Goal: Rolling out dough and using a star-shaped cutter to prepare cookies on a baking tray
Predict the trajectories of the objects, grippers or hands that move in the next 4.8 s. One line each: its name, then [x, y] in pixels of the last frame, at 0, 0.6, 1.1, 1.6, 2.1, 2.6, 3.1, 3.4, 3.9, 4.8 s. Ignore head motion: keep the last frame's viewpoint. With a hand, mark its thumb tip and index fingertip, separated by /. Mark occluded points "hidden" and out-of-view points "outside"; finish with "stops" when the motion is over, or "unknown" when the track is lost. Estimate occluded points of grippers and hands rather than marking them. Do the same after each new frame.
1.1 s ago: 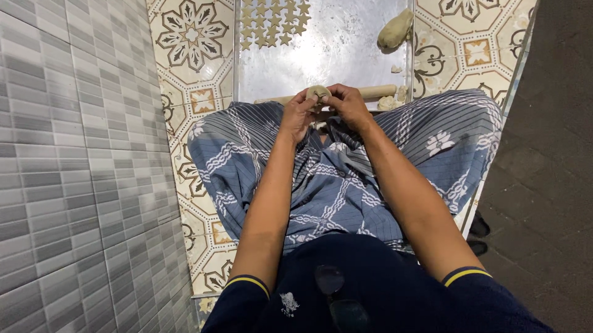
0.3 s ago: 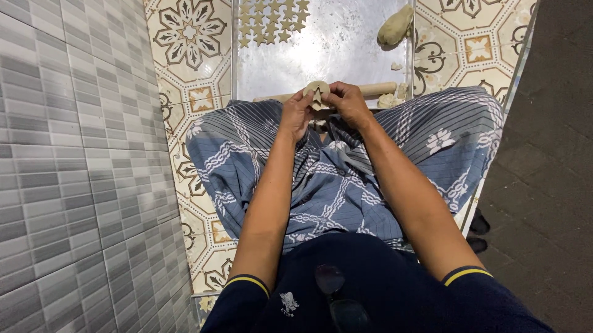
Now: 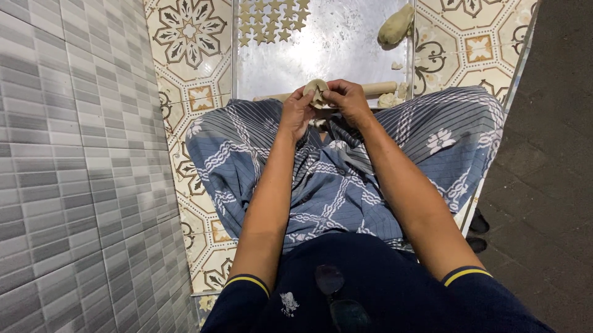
right hand: [323, 92]/[324, 88] [323, 95]/[325, 90] [319, 97]/[320, 93] [330, 86]/[330, 78] [323, 96]/[325, 88] [328, 94]/[329, 89] [330, 91]/[326, 86] [334, 94]/[327, 86] [335, 92]/[328, 85] [333, 85]/[329, 75]

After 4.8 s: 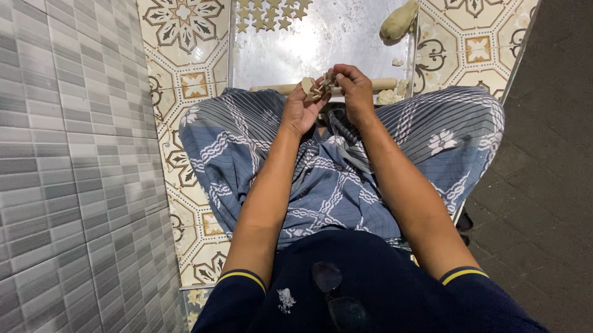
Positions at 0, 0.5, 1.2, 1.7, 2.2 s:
small flattened dough piece: [310, 89] [307, 88] hidden hidden [327, 78]
metal star-shaped cutter: [330, 79] [335, 79] [336, 74] [327, 80] [314, 57]
star-shaped dough cookie: hidden hidden [326, 78] [321, 78] [301, 40]
left hand: [311, 83]/[311, 80] [305, 84]/[304, 73] [318, 76]/[321, 79] [319, 77]/[320, 76] [306, 73]/[303, 71]
right hand: [339, 76]/[335, 66] [344, 73]/[342, 64] [345, 67]/[344, 60] [327, 77]/[328, 76] [315, 45]/[321, 43]

